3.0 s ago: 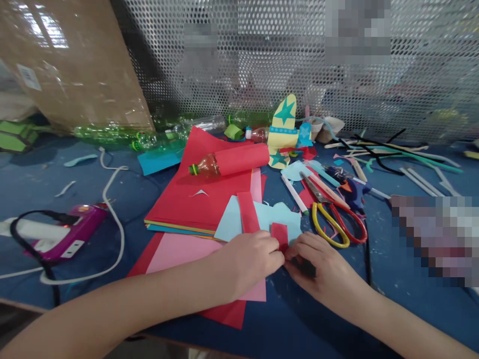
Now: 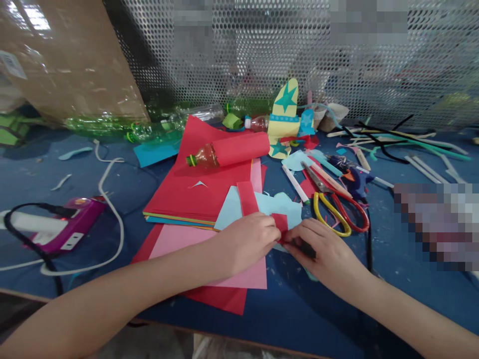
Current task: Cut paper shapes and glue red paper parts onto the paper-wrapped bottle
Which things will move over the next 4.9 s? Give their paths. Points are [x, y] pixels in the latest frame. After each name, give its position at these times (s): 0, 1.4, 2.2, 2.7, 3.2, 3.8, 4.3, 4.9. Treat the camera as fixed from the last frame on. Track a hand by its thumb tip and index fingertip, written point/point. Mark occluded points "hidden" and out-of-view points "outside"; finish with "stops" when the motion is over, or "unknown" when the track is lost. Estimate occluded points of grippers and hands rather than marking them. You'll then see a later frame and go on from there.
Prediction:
left hand: [279, 240]/[274, 247] [275, 237]/[274, 243] [268, 236]/[273, 241] [273, 232]/[271, 241] [276, 233]/[273, 239] [269, 235]/[273, 240] [273, 231]/[272, 238] [275, 234]/[273, 238]

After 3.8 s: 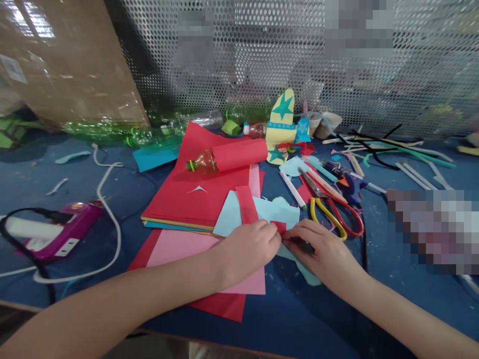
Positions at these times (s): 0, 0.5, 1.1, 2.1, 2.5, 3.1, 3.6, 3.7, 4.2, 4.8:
left hand: [268, 240]/[271, 245] [272, 236]/[270, 243] [274, 239]/[272, 243] stops

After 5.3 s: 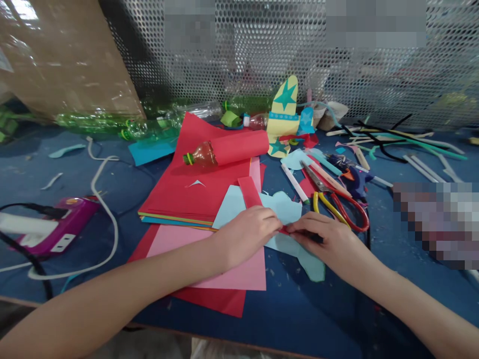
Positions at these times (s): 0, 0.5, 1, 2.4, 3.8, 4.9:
small red paper strip for rolling: [284, 229] [284, 229] [283, 228] [283, 224] [299, 231] [287, 219]
left hand: [278, 233]/[278, 236] [278, 231]/[279, 236] [278, 230]/[276, 237] [273, 225]/[276, 230] [299, 236]/[297, 241] [287, 215]/[279, 215]
right hand: [293, 230]/[286, 235] [293, 231]/[286, 235] [292, 229]/[289, 237] [289, 226]/[288, 232] [298, 241]/[308, 248] [304, 223]/[298, 230]

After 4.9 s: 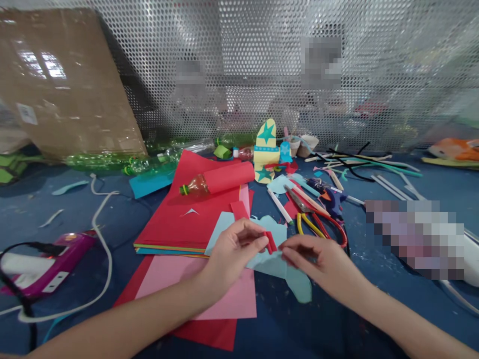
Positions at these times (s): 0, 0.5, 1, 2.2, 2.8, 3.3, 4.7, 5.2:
small red paper strip for rolling: [270, 241] [264, 239] [263, 240] [255, 225] [255, 227] [255, 225] [254, 224] [250, 219]
dark blue hot glue gun: [331, 195] [332, 194] [351, 184] [314, 238] [312, 241] [311, 242] [308, 247] [318, 231]
left hand: [270, 238]/[264, 238] [264, 234]/[258, 234] [263, 234]/[258, 235] [254, 224]/[251, 221] [256, 227]/[253, 224] [256, 225]/[253, 222] [255, 223]/[251, 221] [251, 217]/[246, 215]
right hand: [286, 244]/[283, 251] [324, 202]/[336, 208] [349, 190]/[346, 198] [304, 256]/[300, 262] [302, 255]/[301, 267] [301, 256]/[311, 278] [301, 264]/[298, 262] [308, 243]/[306, 260]

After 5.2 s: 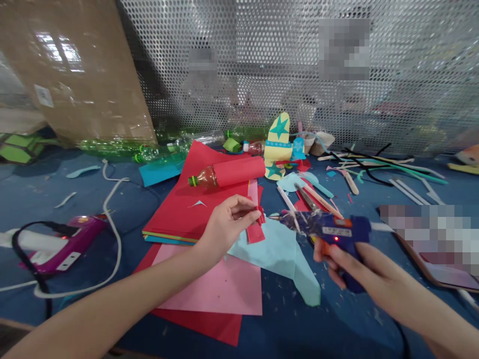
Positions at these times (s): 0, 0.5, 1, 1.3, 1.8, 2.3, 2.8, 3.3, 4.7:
small red paper strip for rolling: [260, 214] [257, 216] [259, 221] [258, 219] [268, 230] [267, 227] [266, 223] [268, 223] hidden
dark blue hot glue gun: [335, 233] [366, 207] [396, 195] [393, 197] [376, 196] [376, 204] [360, 204] [352, 214] [349, 214]
left hand: [262, 213]/[256, 210] [261, 209]/[252, 200] [264, 214]/[254, 209] [262, 214]/[253, 208] [274, 229]/[267, 228] [268, 226]/[267, 227] [262, 223]/[265, 226] [265, 225]/[270, 225] [254, 242]/[261, 210]
right hand: [324, 245]/[318, 262] [372, 211]/[361, 237] [404, 205]/[382, 224] [393, 213]/[379, 224] [364, 201]/[354, 202] [354, 200]/[359, 208] [353, 206]/[350, 203] [358, 210]/[378, 224] [310, 218]/[304, 206]

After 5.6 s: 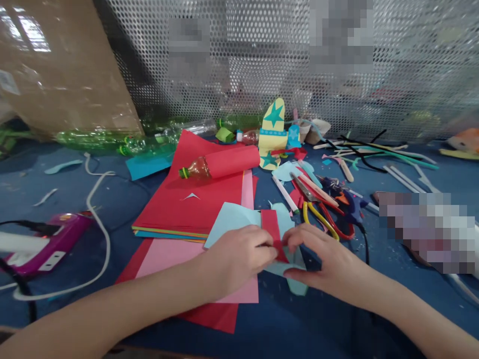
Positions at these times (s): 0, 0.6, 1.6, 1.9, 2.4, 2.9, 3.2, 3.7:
left hand: [273, 255]/[271, 261] [274, 267]/[267, 272] [273, 266]/[273, 271] [275, 265]/[271, 269] [270, 265]/[266, 272] [275, 264]/[266, 270] [274, 258]/[269, 266] [275, 258]/[267, 263]
right hand: [288, 265]/[292, 259] [284, 261]/[283, 268] [286, 264]/[281, 273] [285, 262]/[279, 270] [282, 263]/[279, 268] [282, 257]/[280, 265] stops

